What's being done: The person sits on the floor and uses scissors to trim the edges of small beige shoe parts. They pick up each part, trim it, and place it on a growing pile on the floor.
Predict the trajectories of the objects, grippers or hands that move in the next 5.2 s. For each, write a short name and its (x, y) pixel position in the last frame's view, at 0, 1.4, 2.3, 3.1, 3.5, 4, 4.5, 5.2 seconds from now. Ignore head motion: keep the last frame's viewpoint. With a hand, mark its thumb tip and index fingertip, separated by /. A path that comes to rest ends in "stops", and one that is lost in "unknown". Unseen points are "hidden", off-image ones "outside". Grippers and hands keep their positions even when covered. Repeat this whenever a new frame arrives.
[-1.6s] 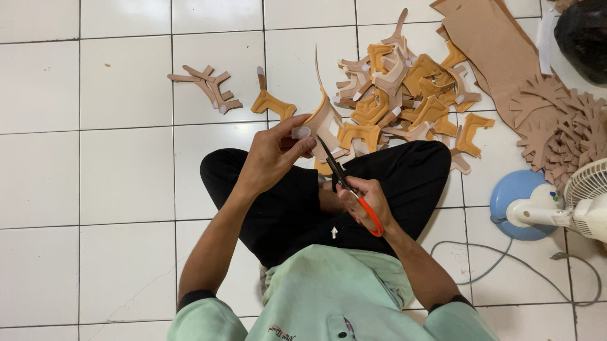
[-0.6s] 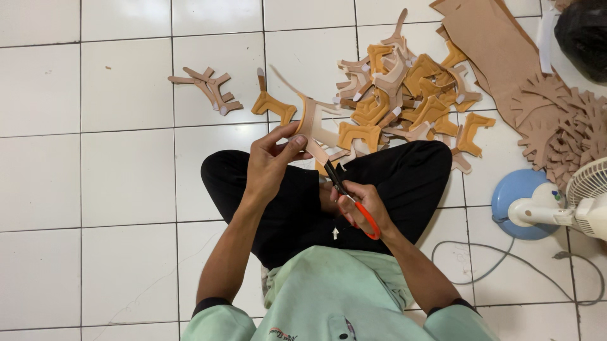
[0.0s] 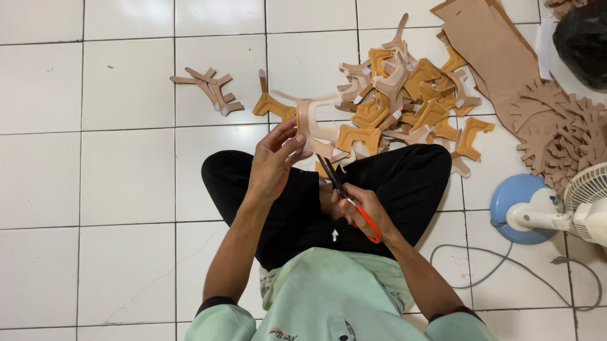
orange-handled scissors: (344, 193) (346, 196) (347, 177) (349, 186) (356, 182) (354, 201) (350, 200) (349, 182)
beige and yellow shoe part: (306, 121) (320, 142) (344, 155) (304, 165) (291, 144) (303, 154) (308, 161) (211, 80)
left hand: (302, 137)/(302, 122) (310, 138)/(308, 123) (325, 150)/(327, 142) (307, 143)/(305, 145) (306, 144)/(301, 137) (313, 162)/(302, 146) (309, 156)/(309, 145) (208, 69)/(194, 63)
right hand: (343, 202)/(336, 203) (346, 192)/(337, 205) (347, 180)/(337, 190) (345, 190)/(340, 195) (350, 188)/(347, 190) (348, 210)/(350, 213) (351, 207)/(342, 210) (352, 187)/(343, 199)

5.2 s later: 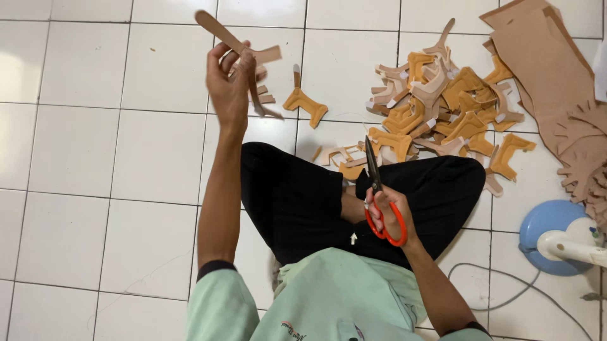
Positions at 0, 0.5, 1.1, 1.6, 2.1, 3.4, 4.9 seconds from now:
orange-handled scissors: (377, 188) (384, 189) (382, 186) (379, 194) (389, 188) (415, 156) (382, 178)
beige and yellow shoe part: (251, 71) (264, 80) stops
beige and yellow shoe part: (305, 102) (301, 101) (350, 120) (357, 151) (359, 152) (363, 147) (364, 149)
left hand: (251, 61)/(237, 53) (324, 99)/(311, 89) (344, 118)/(344, 112) (351, 147)/(350, 139) (352, 148)/(352, 136) (344, 153)/(341, 138) (366, 159)/(366, 156)
right hand: (380, 193)/(368, 204) (384, 193)/(373, 204) (381, 191)/(372, 200) (397, 196)/(369, 209) (402, 193)/(374, 200) (393, 160)/(408, 150) (371, 169)/(384, 163)

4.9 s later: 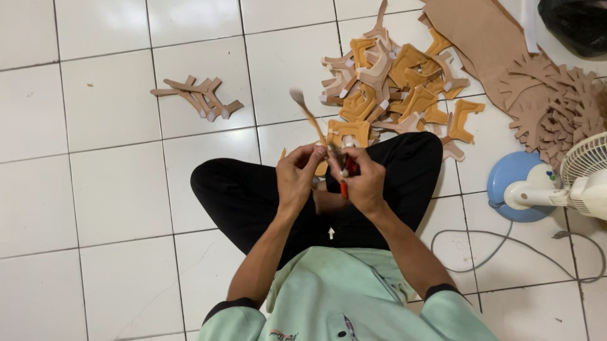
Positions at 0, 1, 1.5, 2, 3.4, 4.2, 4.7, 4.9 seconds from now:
orange-handled scissors: (342, 168) (363, 162) (347, 160) (362, 160) (362, 165) (337, 184) (335, 178) (338, 172)
beige and yellow shoe part: (322, 142) (313, 137) (325, 150) (335, 168) (326, 133) (267, 142) (281, 148) (290, 152)
left hand: (323, 152)/(324, 149) (309, 152)/(313, 156) (322, 159)/(311, 143) (323, 152)/(324, 149) (311, 148)/(296, 141) (296, 139)/(293, 124) (305, 147)/(305, 131) (313, 151)/(313, 134)
right hand: (330, 161)/(340, 153) (351, 168)/(346, 168) (333, 151)/(344, 142) (337, 158)/(345, 150) (341, 156)/(351, 148) (341, 189)/(331, 198) (340, 185)/(325, 187) (342, 176)/(330, 187)

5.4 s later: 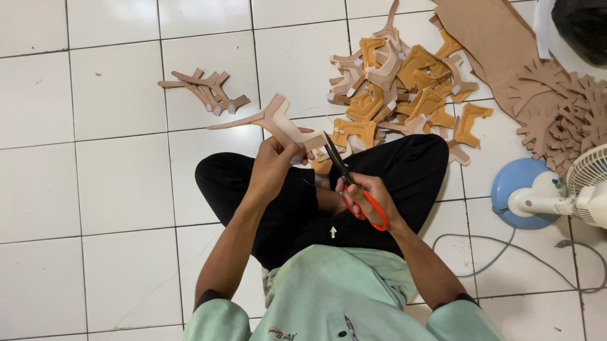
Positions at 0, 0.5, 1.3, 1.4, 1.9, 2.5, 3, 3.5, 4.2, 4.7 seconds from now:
beige and yellow shoe part: (283, 125) (291, 107) (317, 118) (318, 116) (315, 116) (313, 113) (322, 113) (313, 119) (315, 128) (319, 130)
left hand: (298, 145)/(310, 136) (292, 129)/(285, 113) (305, 143)/(303, 123) (304, 142)/(303, 125) (303, 140)/(306, 126) (309, 142)/(308, 127) (323, 145)/(316, 123) (303, 121)/(302, 114) (302, 125)/(298, 110) (304, 128)/(301, 125)
right hand: (352, 187)/(340, 192) (343, 181)/(338, 187) (336, 195)/(337, 200) (336, 194)/(336, 201) (339, 193)/(335, 201) (342, 193)/(339, 202) (342, 174)/(335, 182) (341, 183)/(333, 190) stops

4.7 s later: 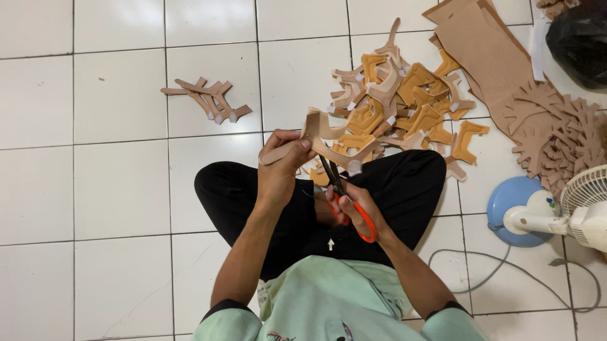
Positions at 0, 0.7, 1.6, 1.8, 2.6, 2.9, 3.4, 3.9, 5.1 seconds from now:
orange-handled scissors: (339, 189) (345, 175) (348, 183) (346, 183) (349, 198) (349, 198) (348, 200) (349, 185) (413, 165)
beige and yellow shoe part: (321, 144) (339, 156) (300, 162) (301, 165) (299, 159) (303, 159) (310, 166) (239, 118) (220, 99)
left hand: (306, 142)/(303, 138) (321, 152)/(320, 149) (302, 137)/(301, 141) (305, 142)/(306, 146) (310, 162)/(296, 145) (307, 161)/(303, 149) (310, 163)/(308, 159) (238, 110)/(226, 95) (381, 143)/(370, 124)
right hand: (342, 197)/(331, 200) (349, 184)/(333, 183) (346, 191)/(338, 191) (344, 190)/(339, 194) (344, 212)/(345, 209) (344, 211)/(348, 214) (345, 207)/(342, 214) (349, 191)/(344, 201) (395, 166)/(399, 164)

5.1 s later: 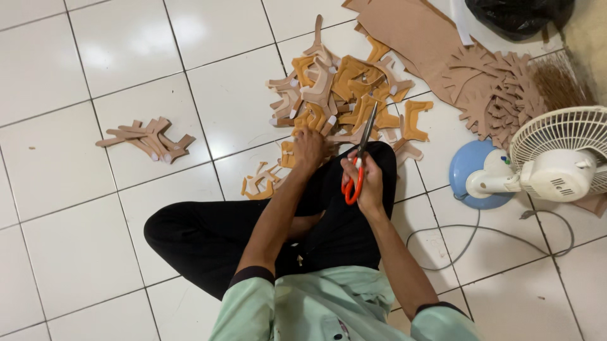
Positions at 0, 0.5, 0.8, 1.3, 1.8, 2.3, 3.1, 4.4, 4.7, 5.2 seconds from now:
orange-handled scissors: (360, 156) (348, 146) (332, 155) (327, 153) (317, 188) (315, 193) (336, 151) (305, 174) (314, 170) (306, 194)
beige and yellow shoe part: (319, 89) (313, 81) (290, 115) (297, 165) (273, 179) (269, 186) (284, 179) (268, 201) (268, 186) (241, 185)
left hand: (333, 139)/(317, 122) (322, 111)/(327, 94) (290, 137)/(283, 122) (295, 171)/(290, 157) (265, 164)/(260, 164) (264, 173)/(261, 166) (261, 186)/(252, 166) (255, 182)/(257, 170) (257, 186)/(233, 164) (248, 171)/(238, 163)
right hand: (344, 162)/(348, 159) (333, 151)/(337, 147) (321, 164)/(326, 157) (306, 159)/(316, 152) (306, 194)/(306, 191) (319, 194)/(308, 206) (311, 166)/(321, 159) (290, 187)/(294, 177) (295, 179)/(301, 172) (294, 210)/(308, 183)

